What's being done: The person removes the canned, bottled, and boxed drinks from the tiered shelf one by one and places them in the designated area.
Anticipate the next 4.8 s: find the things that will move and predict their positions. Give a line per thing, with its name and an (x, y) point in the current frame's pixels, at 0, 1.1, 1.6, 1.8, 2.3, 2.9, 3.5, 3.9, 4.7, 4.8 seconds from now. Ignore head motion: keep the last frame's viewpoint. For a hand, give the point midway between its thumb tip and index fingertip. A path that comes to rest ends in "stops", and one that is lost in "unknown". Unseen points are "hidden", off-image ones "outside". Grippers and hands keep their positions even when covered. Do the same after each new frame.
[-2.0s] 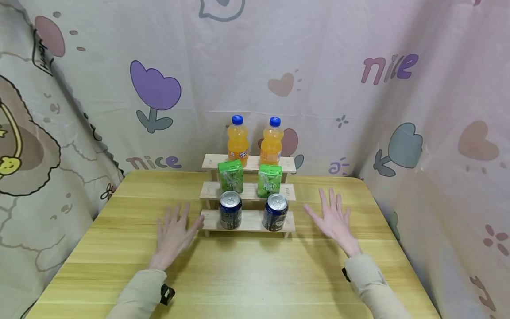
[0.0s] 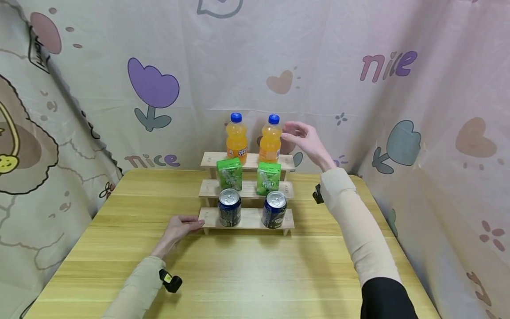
orange soda bottle with blue cap: (270, 142) (270, 142) (270, 142) (271, 142) (276, 139) (309, 140) (331, 159) (336, 171) (337, 183) (337, 184)
right hand: (280, 129) (266, 119) (266, 119) (266, 119) (273, 115) (310, 117) (338, 141) (343, 154) (342, 168) (343, 169)

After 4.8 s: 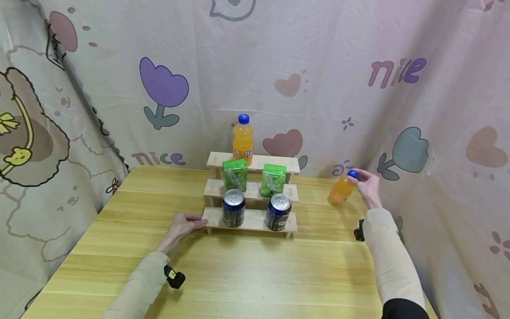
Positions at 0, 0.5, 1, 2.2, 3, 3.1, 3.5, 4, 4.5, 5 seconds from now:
orange soda bottle with blue cap: (343, 188) (343, 190) (343, 191) (358, 186) stops
right hand: (348, 174) (349, 175) (348, 175) (335, 151) (275, 126) (268, 125) (251, 122) (243, 121) (237, 120) (234, 121)

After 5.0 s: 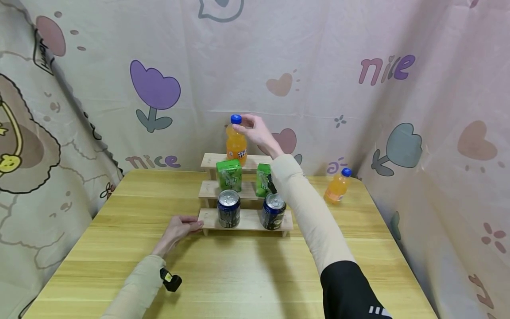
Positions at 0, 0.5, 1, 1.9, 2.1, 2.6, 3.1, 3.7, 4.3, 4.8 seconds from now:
orange soda bottle with blue cap: (237, 142) (236, 141) (238, 140) (258, 132) (269, 132) (292, 144) (306, 152) (314, 163) (314, 177) (313, 182)
right hand: (227, 121) (226, 123) (229, 120) (255, 111) (267, 111) (293, 123) (310, 133) (319, 145) (317, 161) (317, 168)

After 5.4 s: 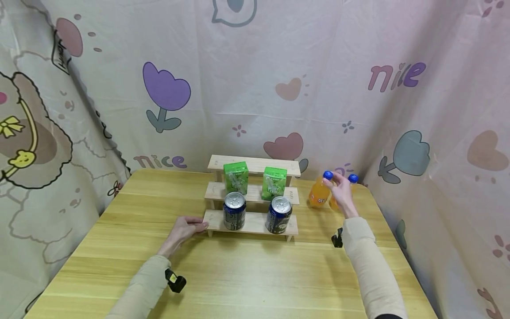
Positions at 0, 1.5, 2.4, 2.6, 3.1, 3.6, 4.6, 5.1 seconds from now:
right hand: (323, 176) (324, 177) (325, 172) (319, 171) (290, 174) (277, 176) stops

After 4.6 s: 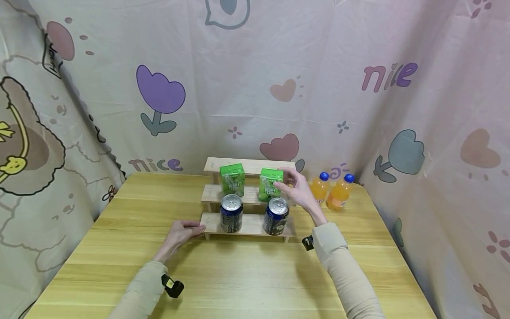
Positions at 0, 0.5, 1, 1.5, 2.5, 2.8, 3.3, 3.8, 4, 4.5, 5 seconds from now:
green juice box: (271, 183) (270, 184) (273, 183) (281, 181) (322, 188) (333, 193) (342, 201) (345, 207) (345, 208) stops
right hand: (271, 178) (271, 178) (274, 176) (285, 174) (328, 183) (340, 188) (350, 195) (352, 202) (351, 203) stops

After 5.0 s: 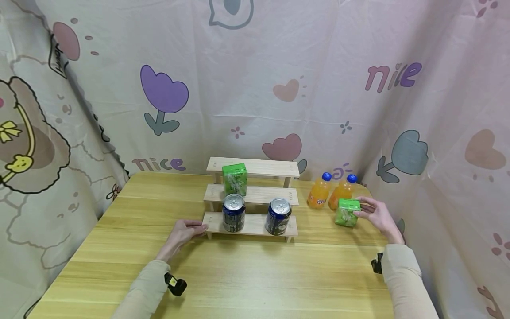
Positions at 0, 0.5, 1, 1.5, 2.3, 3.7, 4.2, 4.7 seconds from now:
right hand: (352, 207) (355, 206) (357, 207) (358, 207) (360, 199) (282, 169) (256, 167) (242, 169)

